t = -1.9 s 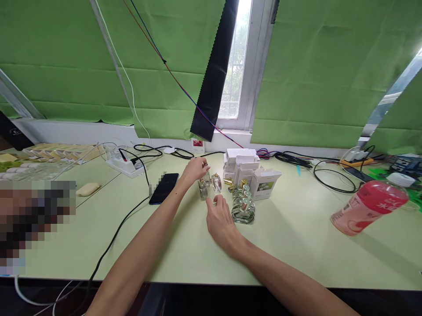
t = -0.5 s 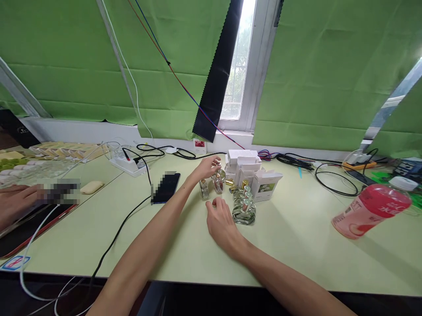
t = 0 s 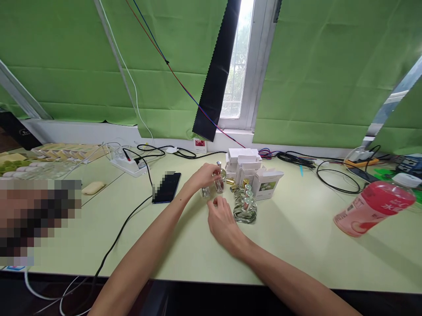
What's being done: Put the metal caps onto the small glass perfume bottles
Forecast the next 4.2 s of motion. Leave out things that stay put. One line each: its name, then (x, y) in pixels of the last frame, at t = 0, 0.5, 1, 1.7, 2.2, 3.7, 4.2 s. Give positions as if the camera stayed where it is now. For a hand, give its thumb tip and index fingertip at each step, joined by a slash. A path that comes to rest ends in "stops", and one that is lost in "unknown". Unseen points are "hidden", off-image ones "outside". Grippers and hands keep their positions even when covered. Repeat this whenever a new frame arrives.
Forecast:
small clear glass perfume bottle: (206, 190) (206, 190) (206, 190) (206, 190) (206, 190) (214, 194) (216, 196)
left hand: (221, 177)/(220, 178) (227, 179)/(223, 182) (215, 182)/(217, 182) (214, 184)/(216, 184) (220, 179)/(219, 178) (221, 168)/(222, 177) (224, 171)/(224, 181)
right hand: (217, 214)/(209, 211) (213, 213)/(206, 211) (212, 212)/(206, 211) (212, 213)/(206, 213) (212, 213)/(205, 214) (242, 206)/(250, 193) (247, 220)/(246, 194)

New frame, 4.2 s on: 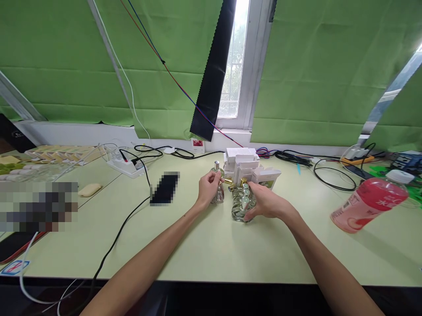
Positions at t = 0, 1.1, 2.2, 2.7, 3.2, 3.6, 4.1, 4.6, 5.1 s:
small clear glass perfume bottle: (214, 196) (205, 202) (198, 208) hidden hidden hidden hidden hidden hidden
small pinkish glass perfume bottle: (219, 193) (211, 201) (204, 206) (205, 208) (209, 212) (214, 213) (226, 214) (235, 209) (240, 202)
bunch of round greenish glass perfume bottles: (243, 202) (229, 199) (214, 188) (211, 185) (210, 182) stops
left hand: (222, 171)/(222, 181) (215, 177)/(214, 188) (207, 181)/(205, 192) (203, 183)/(204, 195) (206, 186)/(207, 196) (212, 187)/(213, 198) (228, 189)/(228, 198) (235, 188)/(235, 197) (238, 185)/(240, 189)
right hand: (245, 219)/(244, 194) (230, 213)/(228, 188) (216, 201)/(212, 177) (210, 200)/(211, 173) (206, 196)/(211, 172) (215, 197)/(215, 177) (228, 192)/(223, 189) (230, 227)/(222, 193) (231, 212)/(225, 188)

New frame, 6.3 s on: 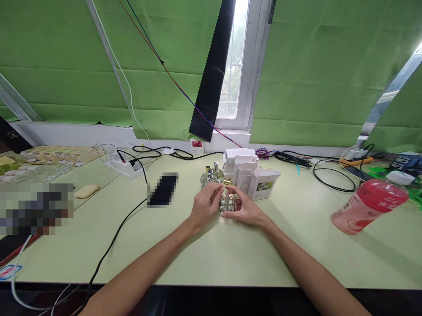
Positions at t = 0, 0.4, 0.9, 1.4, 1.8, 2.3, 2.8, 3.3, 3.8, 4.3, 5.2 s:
left hand: (221, 191)/(224, 188) (224, 193)/(226, 190) (225, 195)/(226, 194) (224, 193)/(228, 188) (224, 194)/(227, 191) (225, 196)/(227, 193) (226, 196)/(226, 193) (226, 198)/(227, 196) (226, 197)/(228, 200) stops
right hand: (223, 216)/(224, 188) (237, 188)/(227, 185) (237, 186)/(229, 182) (234, 185)/(227, 179) (236, 184)/(228, 180) (236, 185)/(230, 181) (236, 185)/(228, 181) (238, 185)/(228, 186) (234, 190)/(229, 189) (234, 192)/(229, 192) (234, 192)/(229, 194)

